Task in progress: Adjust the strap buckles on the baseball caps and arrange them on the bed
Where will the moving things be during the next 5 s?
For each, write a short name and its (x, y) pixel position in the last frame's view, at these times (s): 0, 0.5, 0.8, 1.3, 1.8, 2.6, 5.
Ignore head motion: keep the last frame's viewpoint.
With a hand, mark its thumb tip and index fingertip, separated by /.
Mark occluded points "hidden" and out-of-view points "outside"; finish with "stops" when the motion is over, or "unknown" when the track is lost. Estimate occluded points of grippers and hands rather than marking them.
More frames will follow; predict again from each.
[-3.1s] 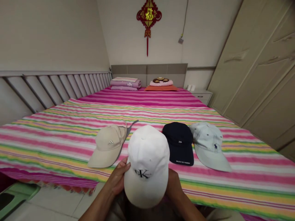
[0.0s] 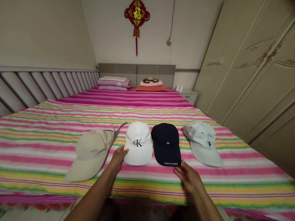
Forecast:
white CK baseball cap: (138, 143) (138, 143) (140, 140) (150, 139) (148, 141) stops
navy baseball cap: (166, 144) (173, 137) (174, 139) stops
beige baseball cap: (91, 153) (91, 153) (91, 153) (91, 153) (91, 153) (91, 153) (142, 196)
left hand: (130, 150)/(128, 146) (128, 152)/(127, 145) (130, 150)/(130, 144) (140, 147)/(140, 140) (139, 148)/(138, 143) (77, 179)/(76, 183) (110, 178)/(121, 182)
right hand: (179, 160)/(181, 161) (182, 150)/(184, 152) (184, 152)/(186, 156) (189, 159)/(188, 161) (190, 163)/(189, 162) (132, 186)/(134, 192) (159, 192)/(151, 172)

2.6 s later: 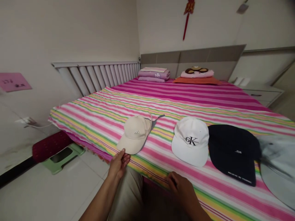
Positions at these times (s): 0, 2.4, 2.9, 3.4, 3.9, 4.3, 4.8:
beige baseball cap: (136, 134) (190, 196) (184, 207) (179, 216) (182, 220) outside outside
left hand: (125, 149)/(124, 153) (153, 161)/(162, 169) (154, 167)/(156, 164) (154, 165)/(162, 162) (164, 173)/(167, 170) (170, 175)/(169, 172) (175, 181)/(176, 168)
right hand: (168, 177)/(169, 183) (219, 207)/(200, 176) outside/(201, 192) outside/(212, 206) outside/(202, 203) (232, 218)/(221, 215) (229, 197)/(221, 202)

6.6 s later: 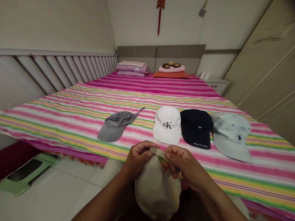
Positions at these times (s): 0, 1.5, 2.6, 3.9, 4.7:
left hand: (153, 153)/(156, 147) (156, 158)/(156, 150) (153, 150)/(160, 154) (146, 144)/(148, 151) (151, 155)/(147, 148)
right hand: (164, 151)/(167, 158) (165, 157)/(168, 164) (162, 157)/(166, 157) (176, 165)/(172, 170) (177, 160)/(174, 166)

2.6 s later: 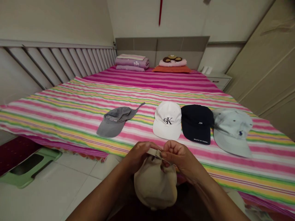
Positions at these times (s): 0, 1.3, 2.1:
left hand: (153, 146)/(160, 150) (146, 140)/(148, 147) (151, 151)/(146, 144)
right hand: (162, 152)/(166, 152) (176, 160)/(172, 166) (177, 156)/(174, 161)

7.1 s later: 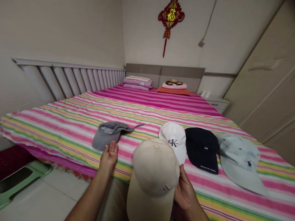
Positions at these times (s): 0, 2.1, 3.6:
beige baseball cap: (153, 177) (144, 136) (144, 136)
gray baseball cap: (109, 134) (107, 134) (175, 193)
right hand: (179, 163)/(169, 160) (150, 158)/(149, 153) (205, 197)/(190, 175)

